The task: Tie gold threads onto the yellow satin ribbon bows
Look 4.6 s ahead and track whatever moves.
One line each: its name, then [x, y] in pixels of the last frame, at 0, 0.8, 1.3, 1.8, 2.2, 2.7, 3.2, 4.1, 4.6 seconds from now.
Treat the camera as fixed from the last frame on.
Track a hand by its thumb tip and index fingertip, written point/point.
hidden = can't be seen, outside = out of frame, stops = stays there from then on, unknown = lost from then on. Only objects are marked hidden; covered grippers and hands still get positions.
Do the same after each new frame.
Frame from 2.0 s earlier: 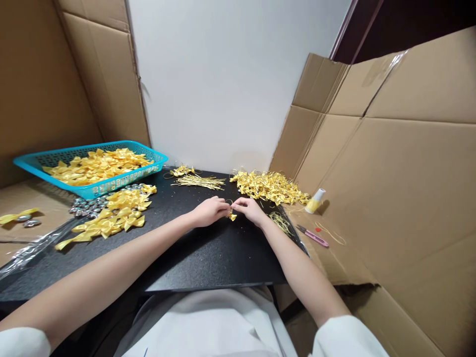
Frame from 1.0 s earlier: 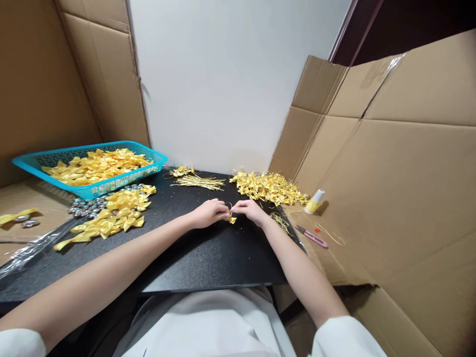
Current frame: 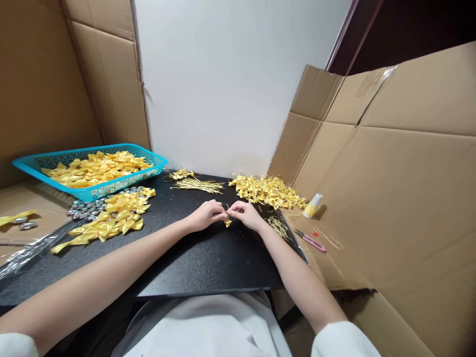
left hand: [230, 216]/[224, 222] [229, 215]/[221, 220] [225, 213]/[226, 213] [230, 214]/[228, 217] [226, 210]/[230, 210] [231, 213]/[233, 212] [229, 214]/[230, 214] stops
right hand: [226, 214]/[228, 215] [226, 212]/[226, 214] [226, 210]/[228, 214] [232, 206]/[232, 210] [235, 203]/[235, 206] stops

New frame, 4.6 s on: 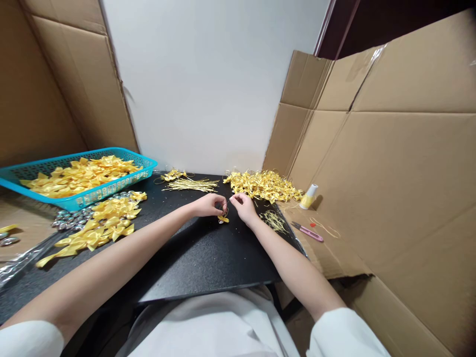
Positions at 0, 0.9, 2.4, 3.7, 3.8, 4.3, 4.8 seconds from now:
yellow satin bow with gold thread: [223, 219] [223, 219] [222, 219] [217, 216] [217, 212] [204, 233] [204, 243]
left hand: [221, 213]/[224, 212] [224, 214]/[223, 211] [228, 209]/[225, 212] [224, 193]/[223, 204] [222, 191]/[222, 202] [210, 203]/[208, 216] [209, 210]/[208, 221]
right hand: [230, 198]/[231, 201] [231, 198]/[231, 202] [232, 197]/[232, 201] [219, 208]/[224, 201] [220, 208]/[224, 201] [209, 227]/[210, 222] [206, 233]/[203, 235]

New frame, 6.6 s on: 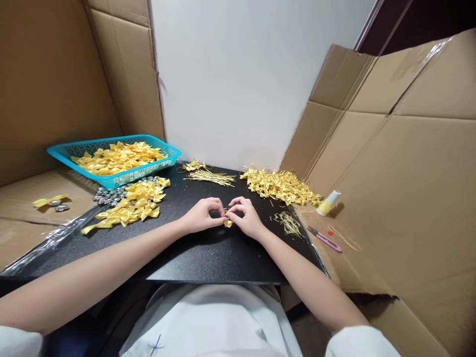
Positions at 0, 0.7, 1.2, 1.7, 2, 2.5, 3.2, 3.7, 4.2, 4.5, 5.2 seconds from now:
left hand: [227, 219]/[223, 221] [233, 214]/[226, 218] [231, 215]/[225, 218] [232, 218]/[224, 223] [232, 220]/[224, 224] [228, 218]/[224, 224] [225, 220]/[221, 225] [230, 221]/[223, 225] [228, 219]/[223, 224] [228, 219]/[223, 224] [232, 209]/[229, 216]
right hand: [227, 215]/[227, 218] [230, 211]/[228, 214] [231, 209]/[229, 213] [229, 215]/[229, 216] [229, 218]/[230, 221] [231, 221]/[229, 217] [235, 211]/[233, 208] [235, 214]/[230, 215] [238, 209]/[232, 214] [239, 208]/[232, 211] [231, 213]/[231, 210]

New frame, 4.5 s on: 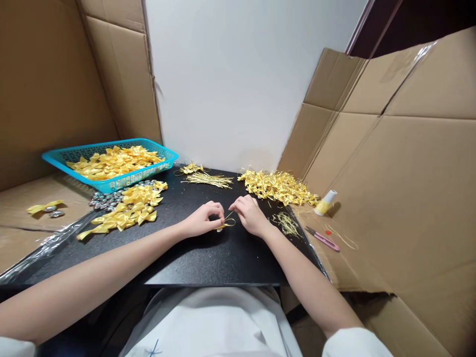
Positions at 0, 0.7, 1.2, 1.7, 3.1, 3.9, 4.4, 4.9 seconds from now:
yellow satin bow with gold thread: [222, 226] [221, 218] [223, 210] [225, 222] [229, 221] [229, 223] [223, 225] [228, 226]
left hand: [226, 221]/[221, 226] [230, 211]/[227, 218] [226, 206]/[224, 200] [229, 218]/[228, 217] [226, 213]/[220, 222] [227, 218]/[220, 225] [228, 214]/[221, 225] [227, 214]/[225, 220]
right hand: [236, 210]/[229, 213] [229, 215]/[228, 212] stops

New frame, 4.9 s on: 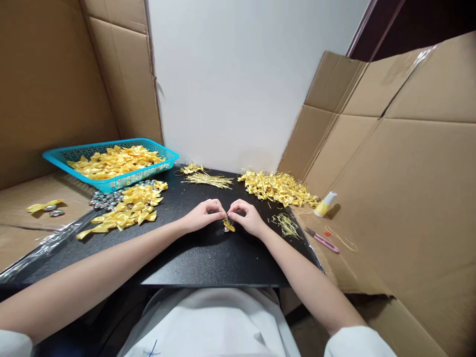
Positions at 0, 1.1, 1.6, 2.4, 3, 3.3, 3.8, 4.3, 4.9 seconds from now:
left hand: [227, 214]/[225, 221] [229, 215]/[233, 212] [229, 213]/[230, 209] [229, 218]/[228, 213] [225, 213]/[228, 214] [231, 219]/[229, 217] [237, 211]/[233, 214] [237, 212]/[232, 215] [233, 210]/[230, 212]
right hand: [227, 215]/[230, 216] [235, 208]/[237, 210] [236, 207]/[237, 209] [240, 204]/[242, 207] [241, 204]/[242, 207] [240, 204]/[241, 206] [237, 208]/[236, 209] [231, 218]/[231, 220] [234, 220]/[233, 224]

